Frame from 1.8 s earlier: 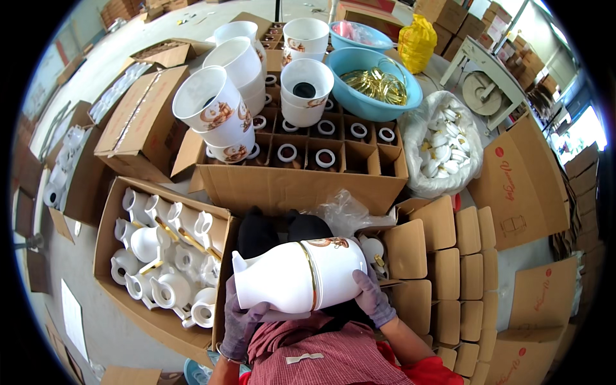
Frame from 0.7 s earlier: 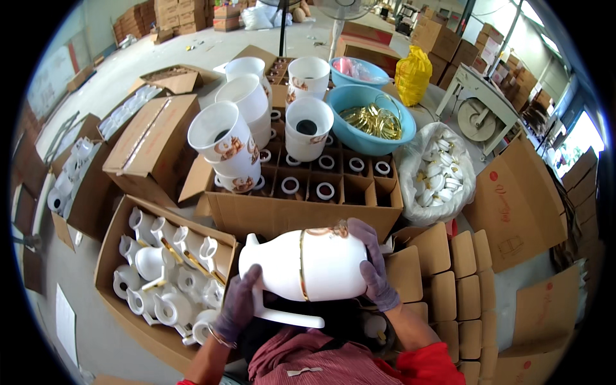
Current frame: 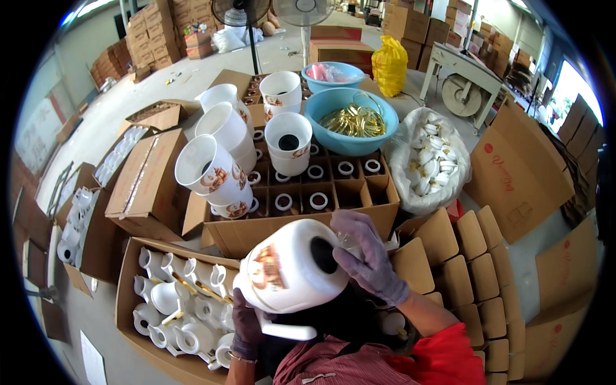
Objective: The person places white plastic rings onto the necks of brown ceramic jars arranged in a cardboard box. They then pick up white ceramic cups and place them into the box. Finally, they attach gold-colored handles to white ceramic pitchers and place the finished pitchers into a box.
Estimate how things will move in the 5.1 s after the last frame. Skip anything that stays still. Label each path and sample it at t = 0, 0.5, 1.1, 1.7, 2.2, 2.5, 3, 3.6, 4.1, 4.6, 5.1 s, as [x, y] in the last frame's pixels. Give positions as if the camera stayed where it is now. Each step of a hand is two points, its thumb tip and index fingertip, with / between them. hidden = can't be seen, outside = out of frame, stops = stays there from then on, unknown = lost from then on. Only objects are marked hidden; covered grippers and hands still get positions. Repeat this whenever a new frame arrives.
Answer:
white pitcher with gold band and printed picture: [289, 268] [292, 273] [284, 273] [300, 308] [306, 291] [315, 309] [332, 327] [331, 334] [330, 330] [308, 294] [308, 311]
white lid with gold tab: hidden hidden hidden hidden [430, 191] [412, 183] [346, 302] [354, 303] [357, 298] [368, 299] hidden
left hand: [237, 289]/[256, 280] [233, 299]/[233, 285] [231, 291]/[233, 282] [285, 303]/[285, 286] [284, 303]/[274, 289] [290, 305]/[288, 297] [308, 328]/[311, 306] [315, 328]/[318, 308] [304, 332]/[311, 309] [326, 333]/[329, 312] [280, 322]/[282, 314]
right hand: [336, 256]/[330, 229] [340, 246]/[336, 246] [337, 268]/[335, 258] [381, 209]/[380, 211] [427, 186]/[428, 186] [429, 184]/[427, 176] [374, 288]/[359, 274] [364, 325]/[328, 293] [342, 261]/[330, 242] [333, 267]/[322, 248] [345, 233]/[356, 231]

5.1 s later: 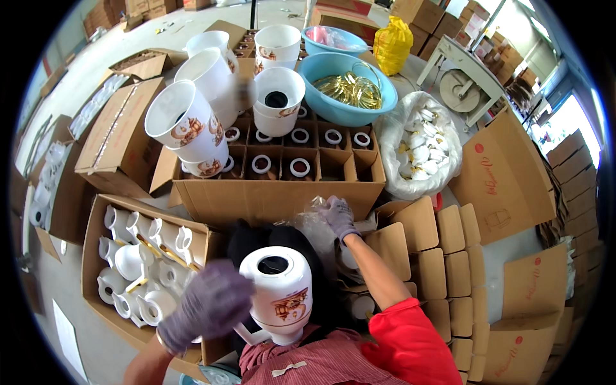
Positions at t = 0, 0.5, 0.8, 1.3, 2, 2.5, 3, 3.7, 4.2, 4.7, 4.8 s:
white pitcher with gold band and printed picture: [277, 292] [277, 288] [277, 288] [277, 288] [268, 275] [313, 255] [403, 201] hidden hidden hidden hidden
white lid with gold tab: hidden hidden hidden hidden hidden [261, 277] [408, 195] [384, 220] stops
clear plastic bag: [319, 223] [321, 202] [295, 182] [265, 229] [278, 241] [300, 231] [400, 199] [380, 220] stops
white pitcher top shell with handle: hidden hidden hidden hidden hidden hidden hidden [194, 285] [245, 260] [290, 292] [291, 286]
left hand: [247, 305]/[249, 297] [316, 190]/[317, 191] [280, 180]/[291, 179] [227, 279]/[236, 279] [249, 320]/[236, 300] [294, 274]/[281, 240] [214, 259]/[202, 238] [197, 255]/[197, 263] [230, 308]/[229, 286] [286, 314]/[266, 270] [273, 311]/[264, 267]
right hand: [321, 206]/[332, 205] [351, 204]/[360, 186] [295, 209]/[308, 192] [319, 235]/[324, 230] [275, 258]/[270, 249] [306, 284]/[304, 261] [424, 216]/[428, 205] [416, 214]/[423, 199] [275, 223]/[275, 225] [343, 115]/[348, 109] [356, 96]/[365, 92]

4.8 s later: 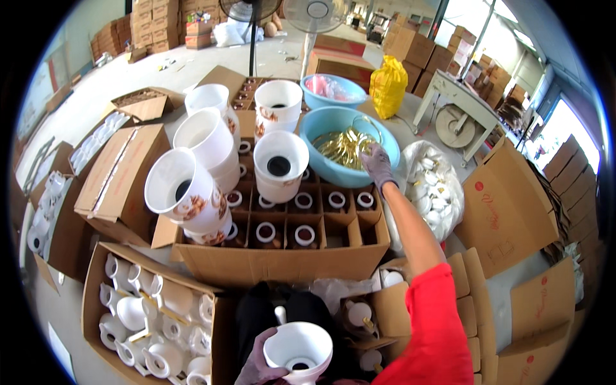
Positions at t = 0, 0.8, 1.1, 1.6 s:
white pitcher top shell with handle: [298, 353] [301, 364] [299, 367] [298, 374]
gold ring: hidden [360, 149] [308, 271] [297, 365]
left hand: [283, 377]/[270, 334] [290, 367]/[277, 331] [283, 372]/[269, 339] [273, 362]/[275, 344]
right hand: [354, 156]/[362, 151] [368, 158]/[364, 148] [330, 291]/[315, 285] [322, 384]/[304, 368]

